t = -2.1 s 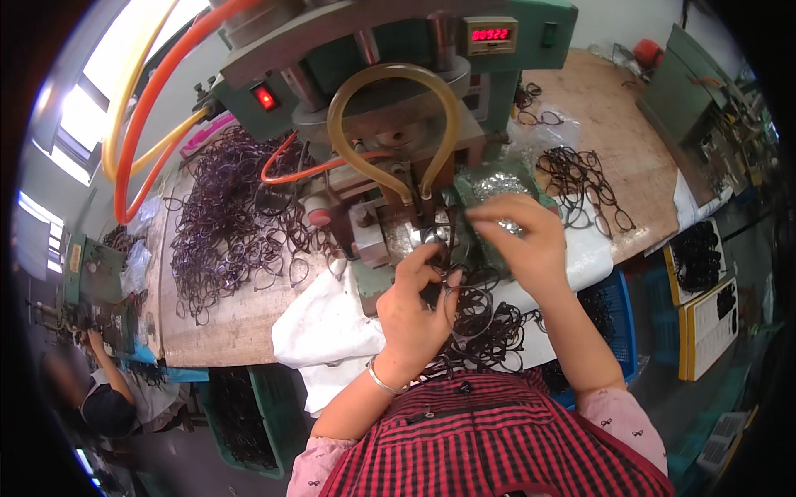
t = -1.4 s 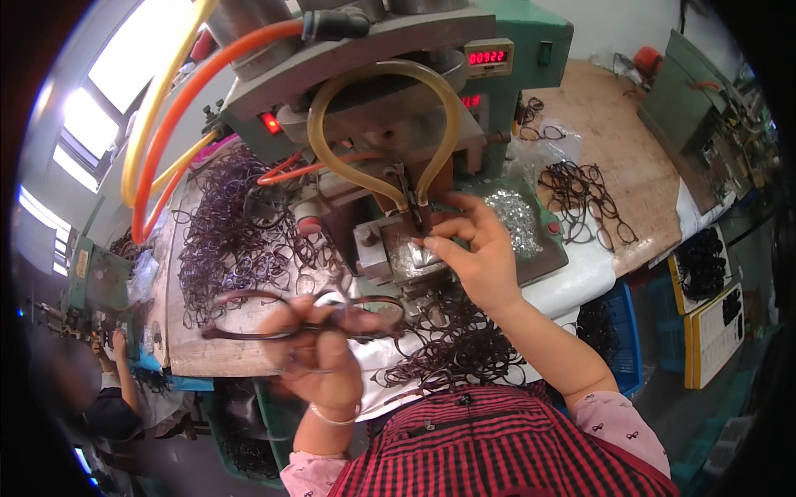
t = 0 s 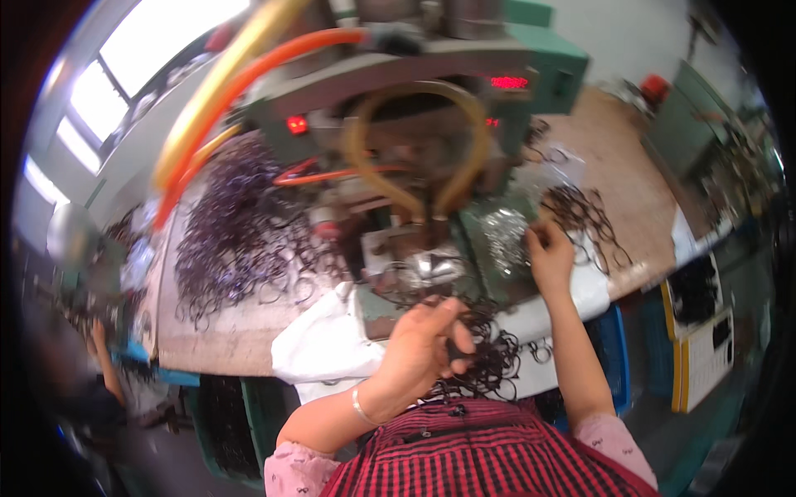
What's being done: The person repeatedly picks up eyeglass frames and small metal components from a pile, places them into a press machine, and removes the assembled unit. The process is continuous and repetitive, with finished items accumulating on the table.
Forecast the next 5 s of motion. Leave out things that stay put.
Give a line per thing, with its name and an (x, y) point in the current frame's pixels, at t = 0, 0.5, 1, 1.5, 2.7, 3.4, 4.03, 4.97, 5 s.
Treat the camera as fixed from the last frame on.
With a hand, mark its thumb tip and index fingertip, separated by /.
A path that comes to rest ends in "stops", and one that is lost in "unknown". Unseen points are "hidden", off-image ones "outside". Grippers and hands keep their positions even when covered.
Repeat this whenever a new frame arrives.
dark eyeglass frame: (425, 283) (450, 296) (450, 296) (450, 296) hidden hidden hidden hidden hidden
dark eyeglass frame: hidden hidden (294, 273) (315, 319) (463, 298) (454, 305) (454, 305) hidden hidden
dark eyeglass frame: hidden hidden hidden hidden hidden (272, 263) (295, 280) (298, 312) (294, 312)
left hand: (451, 295)/(466, 311) (299, 355)/(301, 345) (284, 279)/(288, 274) (294, 286)/(309, 296) (468, 321)/(456, 323) (270, 258)/(278, 252) (254, 295)/(258, 286) (280, 309)/(286, 305) (279, 308)/(284, 303)
right hand: (531, 233)/(534, 232) (531, 242)/(531, 232) (548, 278)/(549, 270) (449, 252)/(453, 215) (519, 247)/(522, 245) (514, 239)/(511, 233) (458, 247)/(463, 214) (485, 329)/(486, 307) (482, 336)/(481, 315)

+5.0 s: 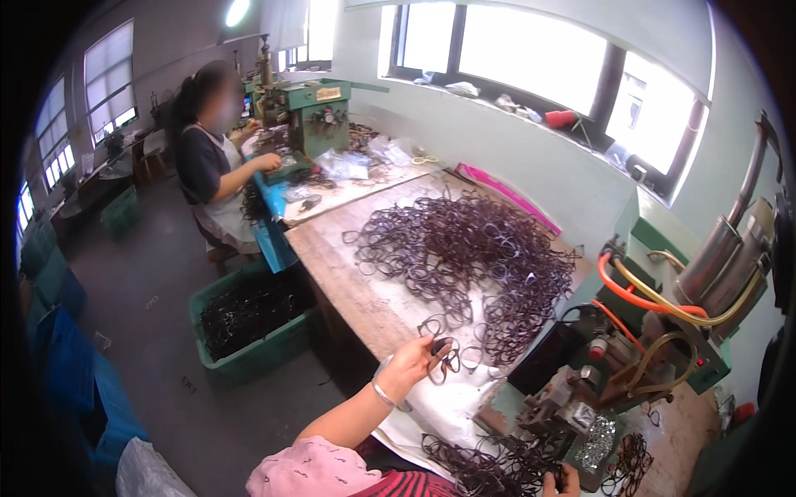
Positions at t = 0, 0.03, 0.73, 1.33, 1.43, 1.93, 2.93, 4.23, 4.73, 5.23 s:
dark eyeglass frame: (440, 347) (438, 344) (453, 309) (445, 313) (436, 316) (472, 341) (439, 380) (508, 487) stops
dark eyeglass frame: hidden hidden hidden hidden hidden hidden hidden hidden (460, 321) (490, 334)
bunch of dark eyeglass frames: (495, 465) (495, 465) outside (488, 495) outside hidden hidden hidden hidden hidden
left hand: (432, 331)/(439, 334) (432, 330)/(439, 332) (438, 286)/(443, 289) (431, 297)/(437, 299) (424, 299)/(431, 301) (469, 323)/(474, 324) (454, 390)/(439, 374) (446, 333)/(450, 321) (469, 330)/(476, 331) (511, 331)/(519, 328)
right hand: (542, 475)/(555, 463) (537, 477)/(549, 465) outside (447, 471)/(455, 462) (472, 493)/(484, 485) (535, 464)/(555, 455) (454, 407)/(464, 387) (599, 445)/(605, 440) (596, 457)/(601, 452) (591, 413)/(612, 396)

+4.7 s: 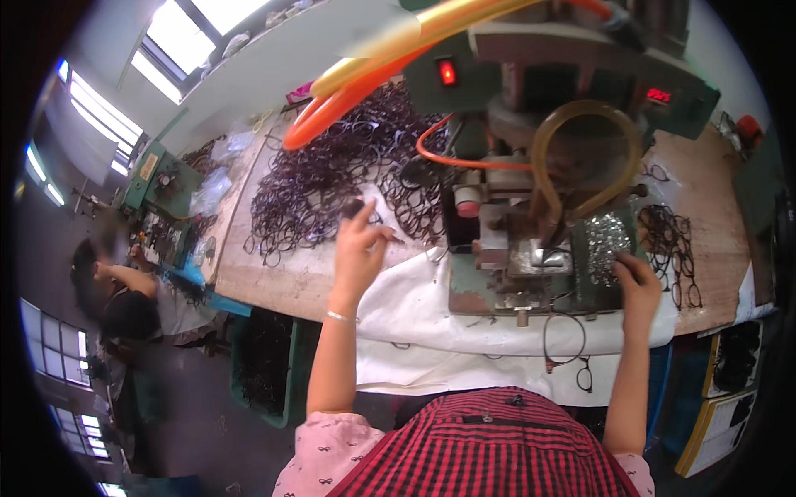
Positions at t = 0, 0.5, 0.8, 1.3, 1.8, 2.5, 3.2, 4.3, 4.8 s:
dark eyeglass frame: (377, 229) (384, 233) (414, 200) (435, 187) (540, 285) (564, 312) (577, 314) hidden hidden
dark eyeglass frame: hidden hidden hidden hidden hidden hidden (347, 245) (450, 169) (563, 313)
left hand: (377, 237)/(385, 233) (376, 229)/(385, 217) (441, 185)/(431, 179) (453, 177)/(443, 179) (537, 315)/(542, 317) (532, 323)/(546, 316) (337, 230)/(337, 226) (444, 188)/(436, 185) (550, 315)/(552, 318)
right hand: (617, 268)/(619, 257) (560, 242)/(575, 203) (544, 244)/(564, 201) (548, 243)/(564, 213) (606, 290)/(618, 274) (610, 247)/(608, 237) (627, 279)/(629, 269) (548, 248)/(576, 205) (613, 254)/(622, 248)

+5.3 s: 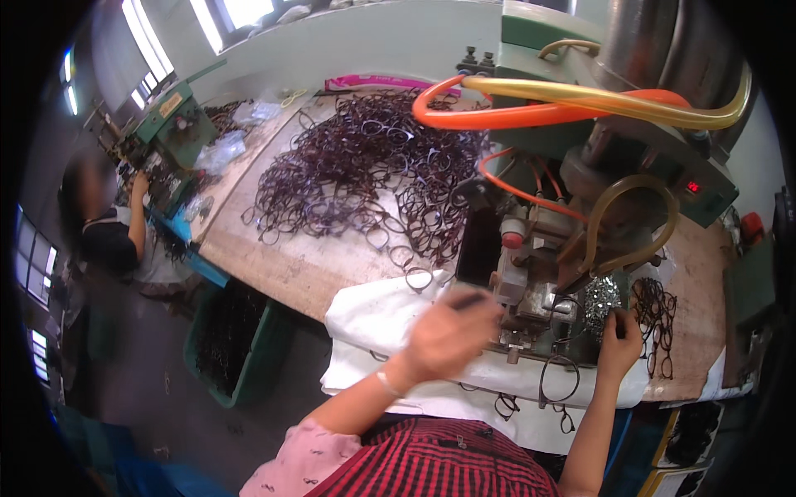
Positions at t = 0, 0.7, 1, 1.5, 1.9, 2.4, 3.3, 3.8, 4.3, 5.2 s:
dark eyeglass frame: hidden (331, 214) (342, 210) (466, 207) (461, 278) (456, 275) (452, 280) (473, 204) (466, 219) (424, 274)
left hand: (476, 320)/(485, 315) (340, 206)/(334, 204) (342, 201)/(339, 202) (505, 238)/(492, 217) (498, 297)/(493, 269) (473, 281)/(466, 242) (493, 293)/(478, 280) (494, 220)/(489, 205) (505, 246)/(493, 233) (432, 275)/(429, 267)
right hand: (612, 318)/(615, 313) (597, 332)/(602, 325) (582, 307)/(592, 288) (560, 295)/(580, 263) (560, 293)/(575, 271) (560, 293)/(567, 273) (554, 299)/(564, 290) (557, 291)/(563, 287) (633, 317)/(638, 315) (603, 303)/(603, 298)

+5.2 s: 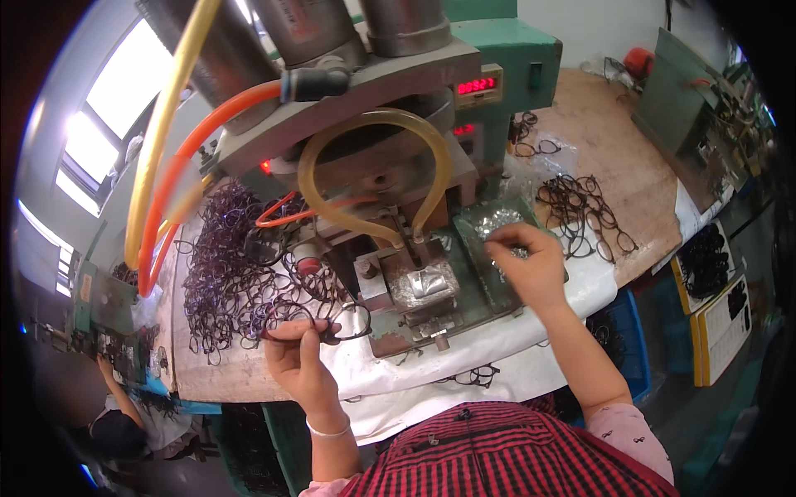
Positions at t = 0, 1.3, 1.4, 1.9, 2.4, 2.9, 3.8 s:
dark eyeglass frame: (318, 323) (293, 312) (288, 258) (283, 255) (464, 323) (460, 323) (476, 379)
left hand: (307, 328)/(300, 324) (283, 308)/(274, 302) (285, 283)/(276, 273) (293, 277)/(282, 265) (452, 335)/(451, 341) (448, 340)/(451, 340) (273, 312)/(280, 320)
right hand: (492, 246)/(490, 240) (426, 273)/(436, 227) (427, 274)/(436, 228) (426, 270)/(432, 226) (498, 238)/(499, 230) (480, 228)/(483, 225) (537, 278)/(534, 267)

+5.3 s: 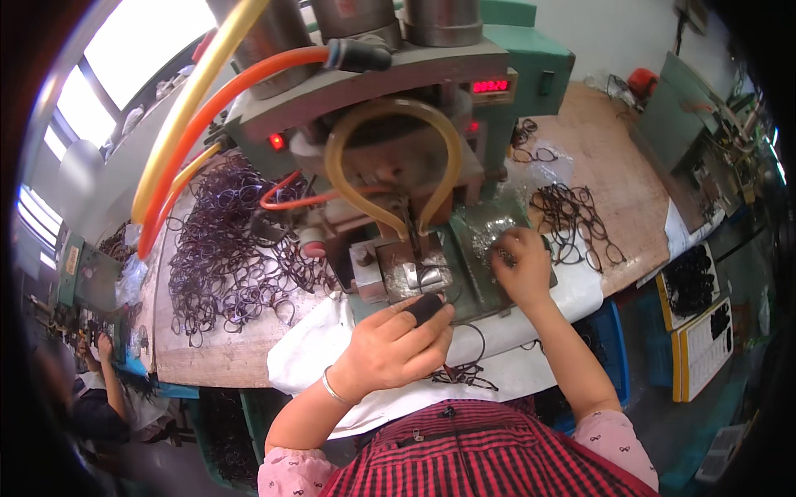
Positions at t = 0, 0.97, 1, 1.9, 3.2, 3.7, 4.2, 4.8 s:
dark eyeglass frame: (454, 321) (473, 315) (473, 315) hidden hidden hidden hidden hidden
dark eyeglass frame: hidden (252, 290) (251, 290) (303, 238) (317, 270) (314, 290) (299, 240) (452, 320)
left hand: (439, 329)/(441, 332) (253, 270)/(249, 275) (252, 269)/(249, 276) (288, 245)/(278, 242) (308, 278)/(295, 275) (289, 296)/(271, 284) (284, 243)/(277, 242) (449, 328)/(439, 336)
right hand: (497, 254)/(499, 247) (532, 262)/(531, 254) (536, 266)/(535, 258) (419, 261)/(429, 226) (424, 261)/(433, 228) (442, 262)/(437, 253) (420, 264)/(438, 219) (511, 252)/(514, 243)

